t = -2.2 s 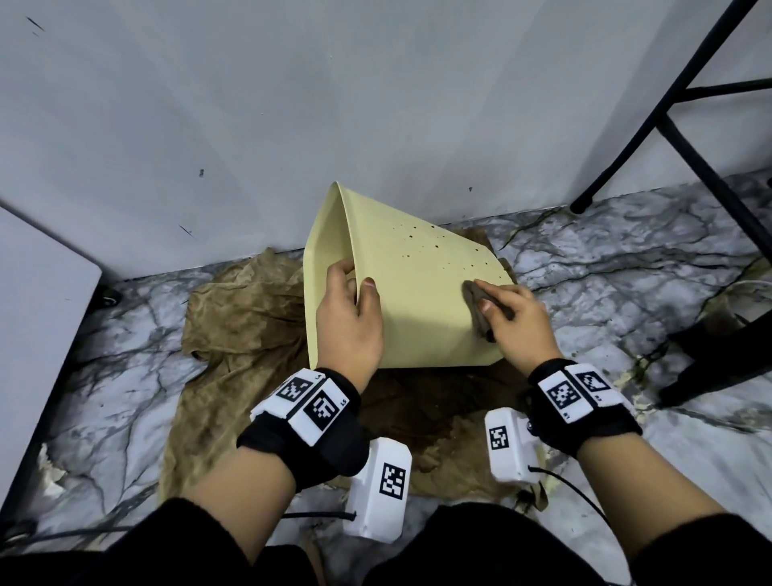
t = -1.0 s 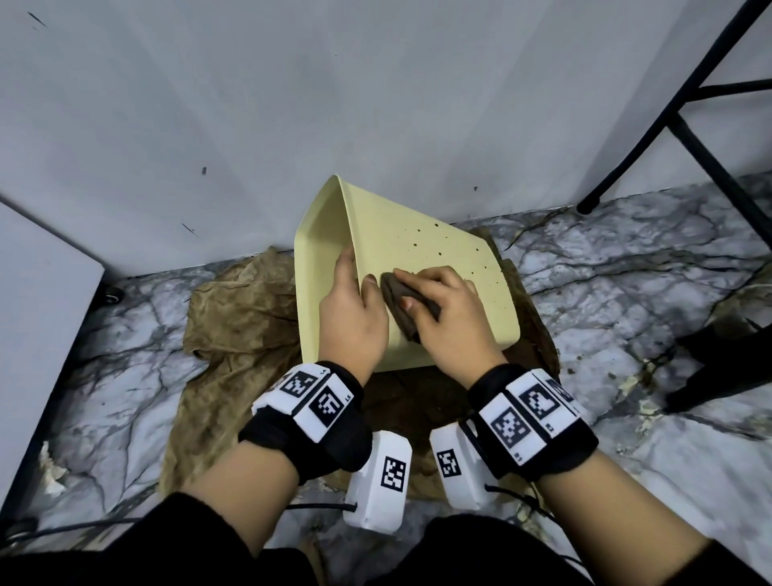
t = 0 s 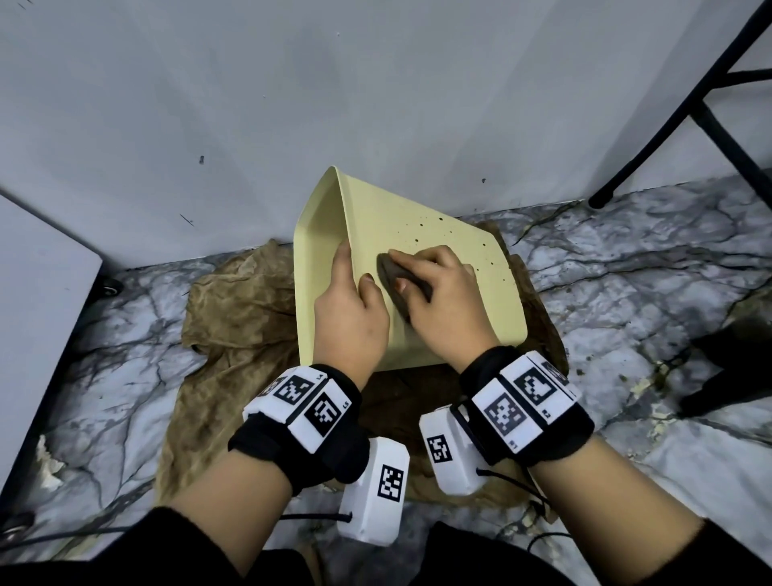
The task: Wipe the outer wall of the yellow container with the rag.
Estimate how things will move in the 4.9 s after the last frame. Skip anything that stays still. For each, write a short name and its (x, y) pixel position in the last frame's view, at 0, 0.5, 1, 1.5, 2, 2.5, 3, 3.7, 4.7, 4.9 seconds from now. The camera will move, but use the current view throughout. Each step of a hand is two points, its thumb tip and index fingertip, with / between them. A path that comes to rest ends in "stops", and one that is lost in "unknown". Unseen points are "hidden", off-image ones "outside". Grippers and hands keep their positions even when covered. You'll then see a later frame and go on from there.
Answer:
yellow plastic container: (396, 266) (401, 278) (400, 289) (401, 278) (413, 287) (410, 285) (409, 283) (415, 291) stops
small gray-brown rag: (396, 283) (488, 296) (496, 304) (415, 291) (490, 293) (482, 294) (451, 277) (485, 302) (521, 297) (475, 284)
left hand: (364, 276)/(349, 236) (355, 276)/(342, 236) (348, 249)/(339, 240) (370, 254)/(370, 233) (364, 260)/(363, 237) (365, 259)/(364, 237) (366, 259)/(365, 237) (371, 242)/(369, 217) (377, 251)/(375, 225) (386, 249)/(385, 224)
right hand: (400, 279)/(390, 247) (492, 290)/(491, 271) (500, 299)/(499, 279) (423, 286)/(413, 252) (498, 290)/(496, 268) (488, 291)/(487, 266) (459, 271)/(457, 247) (488, 295)/(487, 271) (524, 286)/(527, 267) (484, 278)/(480, 251)

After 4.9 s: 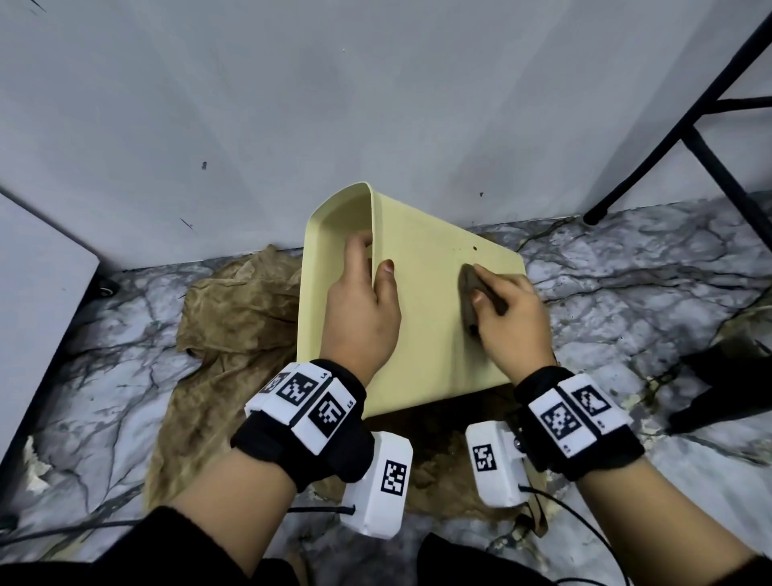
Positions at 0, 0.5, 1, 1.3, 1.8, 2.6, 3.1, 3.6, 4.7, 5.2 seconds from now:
yellow plastic container: (413, 302) (410, 305) (409, 311) (415, 315) (413, 309) (413, 313) (406, 316) (409, 315) (417, 305) (410, 283)
small gray-brown rag: (470, 297) (462, 274) (484, 289) (469, 301) (457, 265) (451, 272) (475, 262) (517, 299) (447, 266) (436, 257)
left hand: (384, 261)/(383, 237) (376, 264)/(375, 242) (377, 247)/(361, 217) (387, 245)/(384, 213) (386, 249)/(380, 216) (382, 252)/(373, 215) (374, 254)/(364, 213) (377, 256)/(369, 218) (411, 224)/(384, 188) (411, 227)/(389, 182)
right hand: (479, 291)/(476, 265) (472, 268)/(469, 247) (491, 283)/(489, 262) (471, 296)/(470, 264) (464, 261)/(465, 231) (458, 271)/(456, 238) (483, 260)/(484, 235) (518, 288)/(523, 267) (454, 260)/(451, 221) (445, 253)/(438, 215)

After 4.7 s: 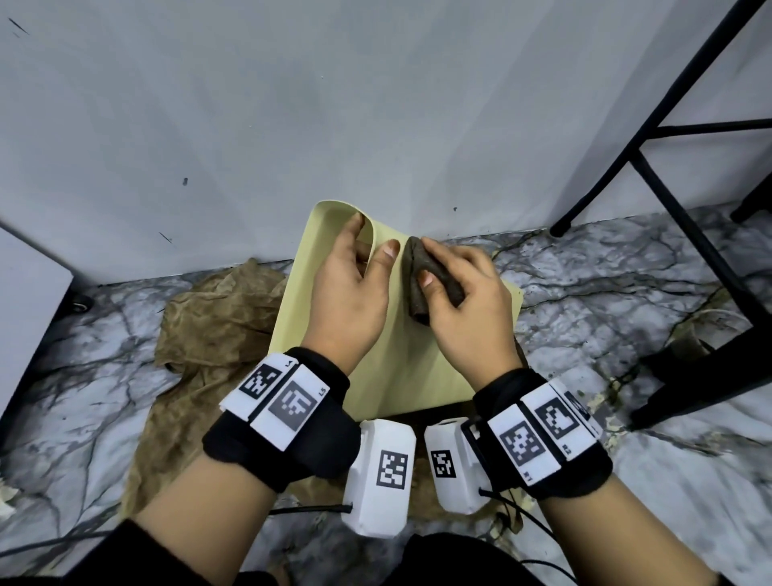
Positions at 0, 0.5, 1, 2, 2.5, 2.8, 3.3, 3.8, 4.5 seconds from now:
yellow plastic container: (393, 314) (387, 294) (376, 296) (376, 296) (383, 298) (385, 299) (380, 292) stops
small gray-brown rag: (420, 278) (409, 270) (427, 275) (406, 273) (478, 305) (456, 302) (419, 290) (471, 304) (428, 293)
left hand: (387, 240)/(361, 207) (386, 243)/(365, 202) (342, 239)/(332, 204) (351, 249)/(338, 207) (367, 242)/(357, 212) (363, 249)/(359, 221) (358, 255)/(351, 221) (338, 249)/(338, 216) (357, 259)/(351, 220)
right hand: (426, 272)/(423, 237) (418, 266)/(411, 232) (441, 272)/(435, 246) (419, 267)/(409, 239) (485, 297)/(479, 276) (456, 289)/(450, 266) (423, 281)/(416, 254) (473, 292)/(469, 273) (432, 282)/(427, 258)

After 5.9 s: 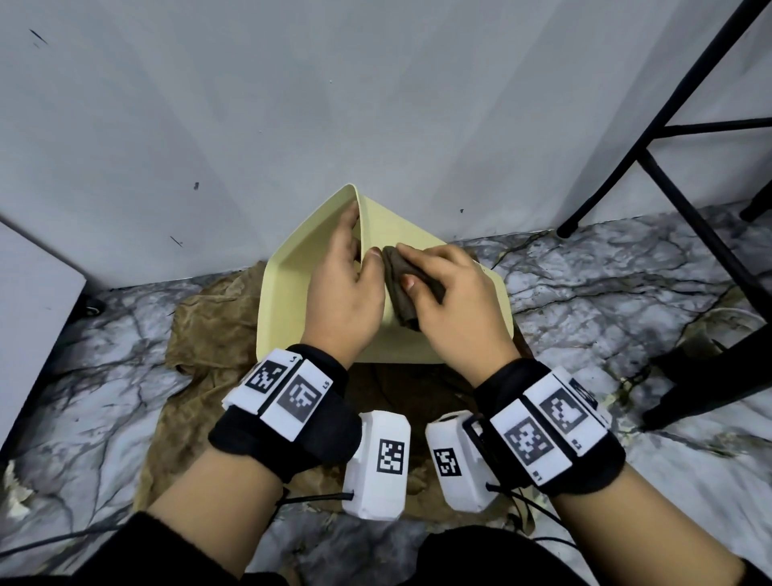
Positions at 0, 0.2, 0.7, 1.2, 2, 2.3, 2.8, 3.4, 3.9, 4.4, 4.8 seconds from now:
small gray-brown rag: (401, 286) (431, 289) (493, 311) (397, 277) (479, 300) (485, 309) (412, 291) (506, 302) (385, 293) (467, 298) (502, 323)
left hand: (376, 250)/(361, 200) (363, 251)/(346, 202) (354, 249)/(345, 200) (361, 253)/(348, 201) (356, 252)/(340, 197) (351, 230)/(337, 197) (366, 241)/(356, 205) (361, 242)/(349, 206) (337, 243)/(329, 211) (330, 245)/(326, 211) (334, 231)/(325, 205)
right hand: (408, 274)/(397, 242) (439, 279)/(431, 254) (498, 306)/(495, 285) (408, 270)/(397, 236) (482, 293)/(476, 273) (489, 303)/(484, 281) (423, 284)/(414, 250) (513, 294)/(514, 276) (397, 291)/(386, 257) (473, 294)/(471, 269) (508, 320)/(511, 297)

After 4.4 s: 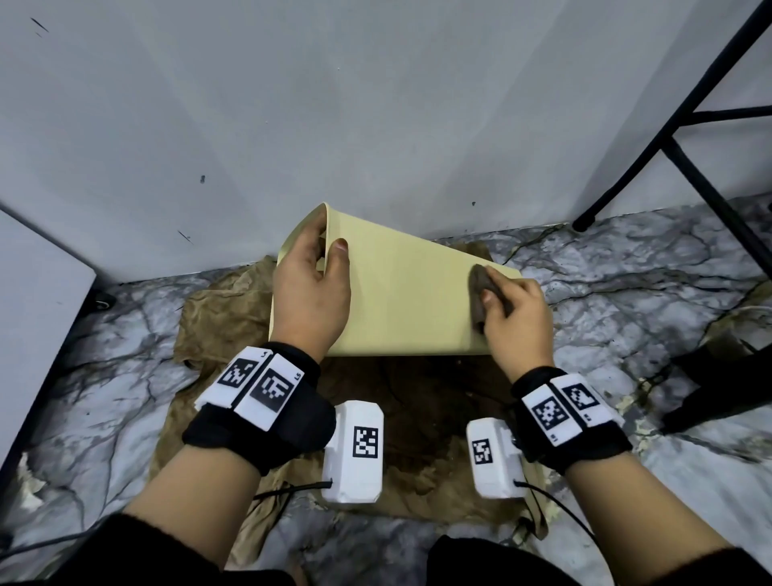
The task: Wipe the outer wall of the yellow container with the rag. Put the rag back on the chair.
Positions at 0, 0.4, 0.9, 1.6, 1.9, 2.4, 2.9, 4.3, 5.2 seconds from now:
yellow plastic container: (388, 292) (401, 294) (387, 287) (385, 288) (398, 273) (418, 275) (456, 292) (375, 266) (367, 299)
small gray-brown rag: (480, 295) (516, 320) (408, 265) (500, 315) (473, 288) (519, 287) (562, 330) (458, 301) (440, 269)
left hand: (337, 239)/(333, 204) (341, 224)/(332, 198) (373, 237)/(357, 213) (382, 243)/(371, 213) (449, 265)/(443, 227) (497, 299)/(500, 258) (495, 323)/(482, 308) (299, 294)/(295, 267) (337, 245)/(339, 227)
right hand: (487, 291)/(485, 264) (523, 318)/(527, 294) (418, 262)/(413, 224) (503, 312)/(498, 292) (476, 262)/(464, 230) (519, 252)/(500, 229) (540, 305)/(529, 277) (427, 272)/(427, 246) (425, 234)/(436, 221)

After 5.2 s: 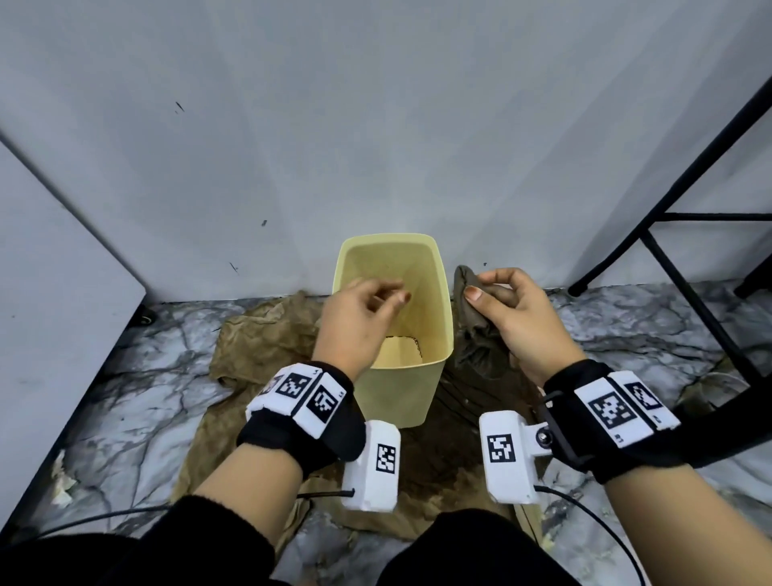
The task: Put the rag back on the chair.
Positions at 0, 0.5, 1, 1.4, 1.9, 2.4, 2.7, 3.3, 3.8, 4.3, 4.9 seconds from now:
small gray-brown rag: (475, 317) (419, 299) (408, 291) (430, 299) (436, 248) (480, 65) outside hidden hidden hidden hidden
left hand: (400, 292)/(400, 279) (403, 265)/(415, 270) (402, 270)/(404, 252) (392, 282)/(397, 274) (392, 216)/(398, 214) (421, 35)/(430, 41) outside unknown
right hand: (465, 290)/(475, 282) (418, 276)/(417, 265) (412, 281)/(399, 241) (469, 284)/(450, 267) (487, 235)/(471, 230) (547, 59)/(522, 56) outside unknown

